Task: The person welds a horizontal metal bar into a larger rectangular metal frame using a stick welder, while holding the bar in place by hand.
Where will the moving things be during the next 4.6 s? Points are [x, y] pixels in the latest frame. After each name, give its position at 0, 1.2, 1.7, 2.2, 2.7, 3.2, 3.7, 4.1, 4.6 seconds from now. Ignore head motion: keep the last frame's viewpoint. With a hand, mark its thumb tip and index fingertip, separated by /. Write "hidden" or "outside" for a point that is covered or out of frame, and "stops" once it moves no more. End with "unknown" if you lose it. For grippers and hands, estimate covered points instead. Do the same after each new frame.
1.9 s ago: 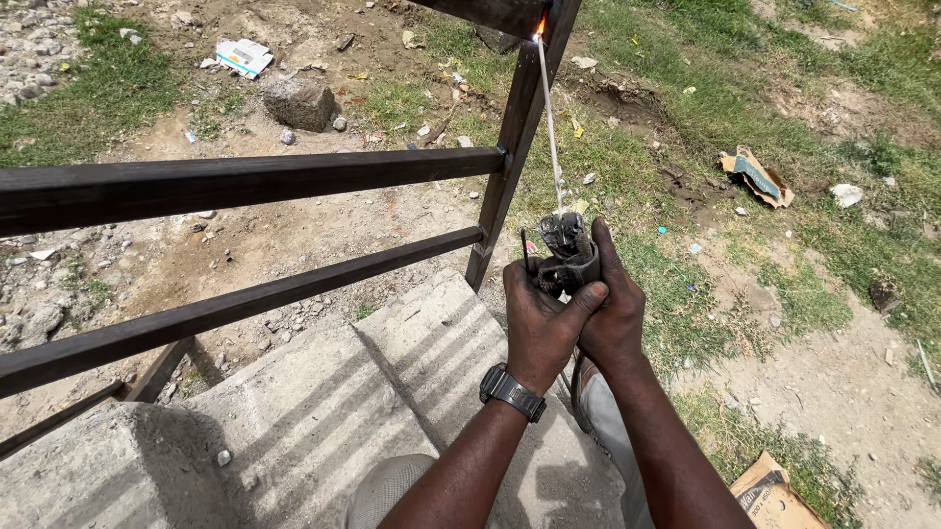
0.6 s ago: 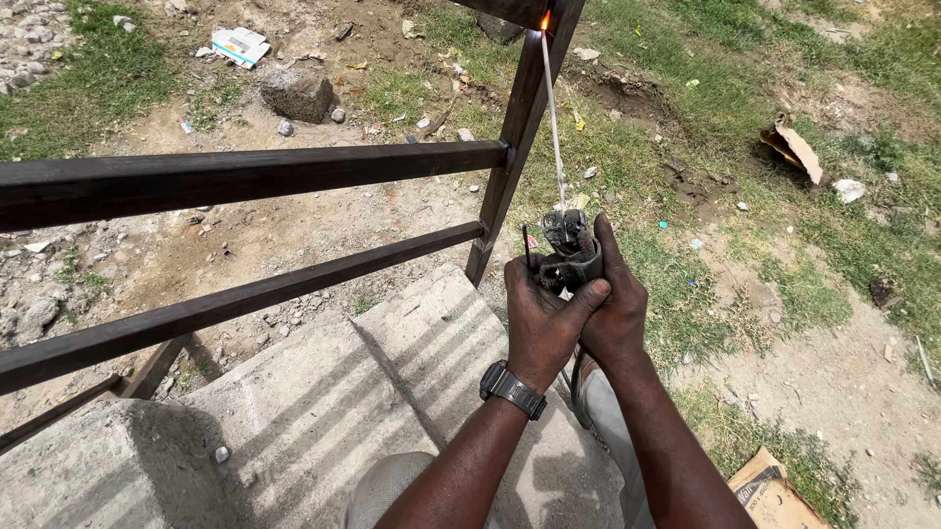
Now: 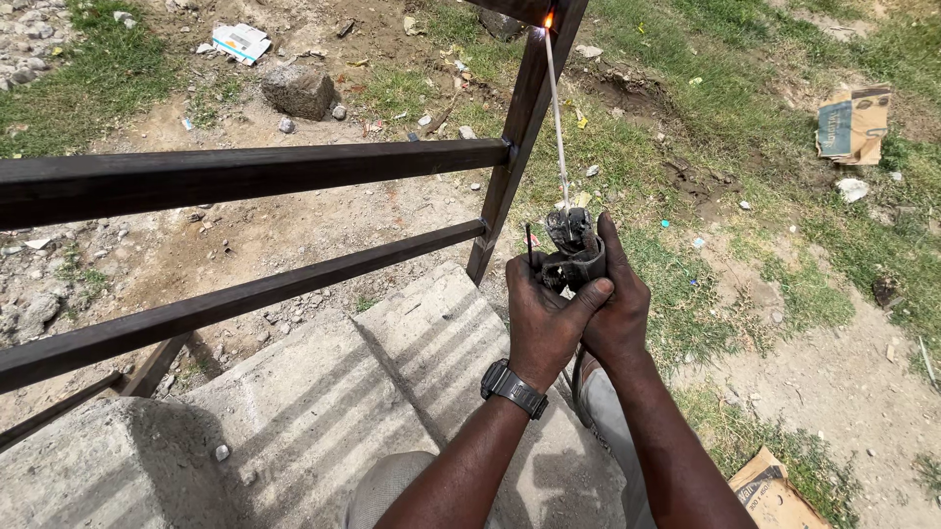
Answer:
black electrode holder with rod and cable: [573, 248] [621, 249] [612, 247] [633, 261] [578, 263] [572, 259] stops
thin spare welding rod: [529, 242] [565, 254] [556, 251] [531, 256] [508, 262] [502, 255] stops
left hand: [606, 285]/[553, 260] [609, 285]/[576, 258] [601, 282]/[571, 259] [617, 295]/[582, 272] [563, 288]/[553, 281] [556, 285]/[549, 278] stops
right hand: [553, 279]/[607, 216] [564, 287]/[621, 230] [557, 288]/[619, 224] [577, 293]/[629, 239] [554, 307]/[595, 228] [551, 306]/[586, 225] stops

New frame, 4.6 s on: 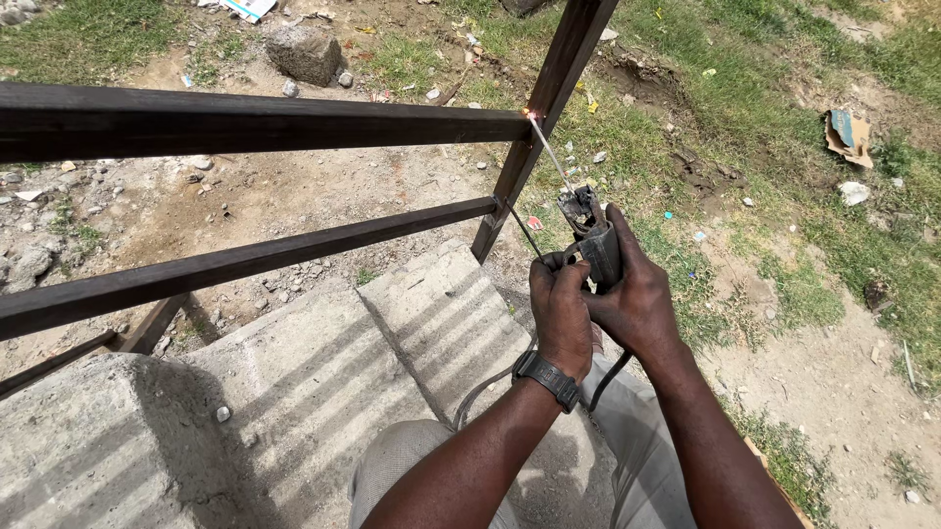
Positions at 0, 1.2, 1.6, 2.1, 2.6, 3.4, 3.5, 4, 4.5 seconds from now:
black electrode holder with rod and cable: [594, 240] [592, 238] [591, 239] [578, 291] [540, 282] stops
thin spare welding rod: [526, 234] [523, 231] [522, 229] [537, 253] [509, 246] stops
left hand: [579, 267]/[572, 259] [576, 267]/[574, 257] [574, 265]/[572, 256] [532, 299]/[540, 302] [505, 281]/[520, 287] stops
right hand: [567, 288]/[615, 207] [567, 288]/[614, 207] [567, 286]/[614, 203] [538, 311]/[584, 275] [512, 299]/[551, 259] stops

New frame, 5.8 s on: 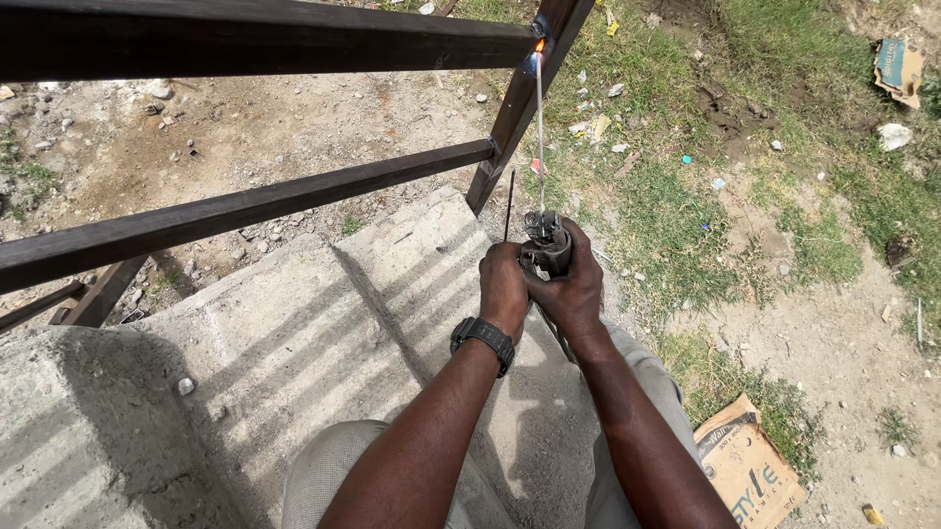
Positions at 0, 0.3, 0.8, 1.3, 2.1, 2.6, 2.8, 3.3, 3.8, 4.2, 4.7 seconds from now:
black electrode holder with rod and cable: [547, 245] [546, 245] [546, 243] [545, 242] [543, 241] [542, 241] [542, 241] [543, 240] [541, 240] [564, 270] [522, 252]
thin spare welding rod: [510, 204] [509, 204] [507, 204] [506, 203] [503, 202] [502, 202] [503, 202] [503, 204] [501, 203] [507, 241] [478, 243]
left hand: [509, 247]/[523, 248] [509, 247]/[522, 245] [507, 245]/[520, 245] [507, 246]/[523, 248] [507, 246]/[521, 245] [506, 245]/[520, 245] [506, 245]/[518, 244] [505, 245]/[518, 246] [506, 242]/[523, 247] [528, 275]/[533, 288] [498, 261]/[502, 277]
right hand: [515, 264]/[559, 217] [515, 264]/[560, 216] [515, 262]/[556, 215] [515, 262]/[556, 215] [512, 260]/[554, 214] [513, 260]/[555, 213] [513, 260]/[555, 213] [513, 261]/[553, 214] [513, 262]/[554, 214] [533, 297]/[576, 243] [514, 279]/[536, 219]

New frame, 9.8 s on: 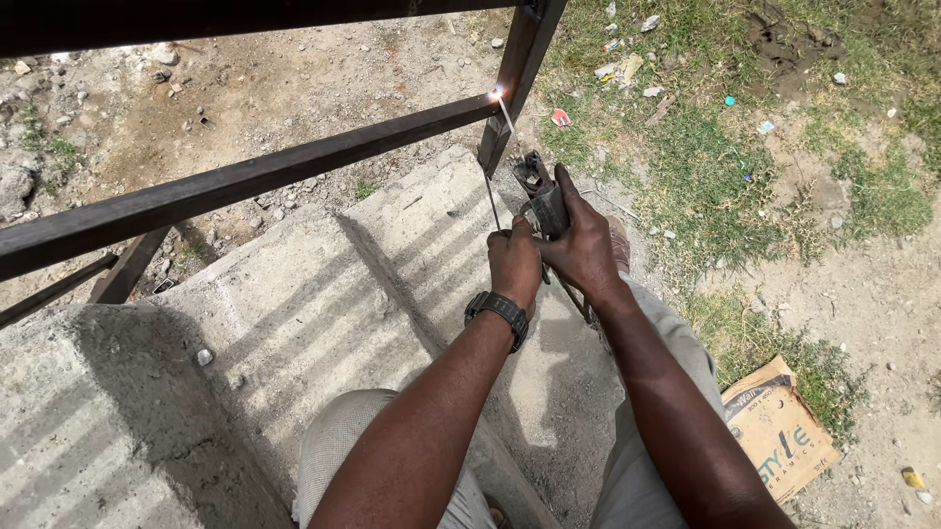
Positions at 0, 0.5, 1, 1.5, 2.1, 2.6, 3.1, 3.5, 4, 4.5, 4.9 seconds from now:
black electrode holder with rod and cable: [544, 198] [561, 194] [556, 195] [558, 196] [559, 202] [568, 247] [734, 173] [662, 164] [668, 182] [688, 148] [675, 166]
thin spare welding rod: [493, 201] [497, 199] [494, 199] [495, 198] [497, 201] [489, 203] [474, 244] [480, 351] [487, 362] [507, 323] [501, 322]
left hand: [518, 220]/[517, 238] [529, 213]/[531, 232] [528, 212]/[528, 231] [528, 216]/[531, 234] [532, 224]/[530, 236] [522, 232]/[505, 248] [450, 278]/[442, 289] [474, 363]/[450, 356] [478, 377]/[456, 375] [496, 362]/[477, 346] [492, 365]/[473, 351]
right hand: [523, 232]/[561, 164] [533, 228]/[579, 160] [532, 228]/[577, 163] [529, 230]/[576, 163] [532, 234]/[569, 180] [536, 263]/[569, 236] [674, 198]/[748, 145] [640, 189]/[654, 154] [663, 199]/[671, 161] [681, 168]/[691, 126] [671, 185]/[677, 142]

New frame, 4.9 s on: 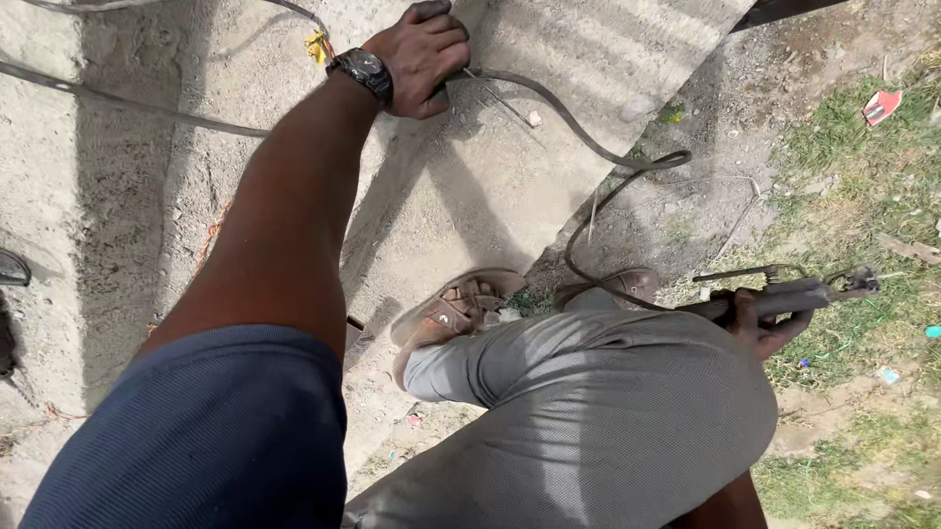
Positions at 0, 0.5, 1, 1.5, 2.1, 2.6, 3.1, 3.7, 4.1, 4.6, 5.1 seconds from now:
black electrode holder with rod and cable: [772, 301] [792, 283] [864, 220] [830, 187] [775, 135] [659, 141] [719, 101] stops
thin spare welding rod: [500, 98] [522, 109] [592, 132] [477, 292] [237, 243] outside [645, 78] [640, 100] [645, 99] [646, 99] [638, 106]
loose square metal tube: [354, 326] [354, 326] [354, 326] [162, 420] [23, 404] hidden hidden hidden hidden hidden hidden
left hand: [443, 102]/[453, 61] [457, 108]/[477, 66] [523, 155]/[524, 131] [462, 323]/[447, 283] [253, 274]/[216, 255] [553, 82]/[546, 98] [707, 125]/[730, 124] [722, 127]/[744, 134] [722, 126]/[751, 134] [726, 128]/[754, 137] [727, 133]/[727, 136]
right hand: [740, 302]/[811, 297] [775, 278]/[801, 275] [859, 198]/[911, 188] [819, 163]/[875, 144] [726, 167]/[789, 136] [637, 201]/[699, 122] [695, 151]/[764, 77] [698, 147]/[765, 84] [699, 145]/[768, 79] [702, 148]/[771, 84] [698, 151]/[764, 80]

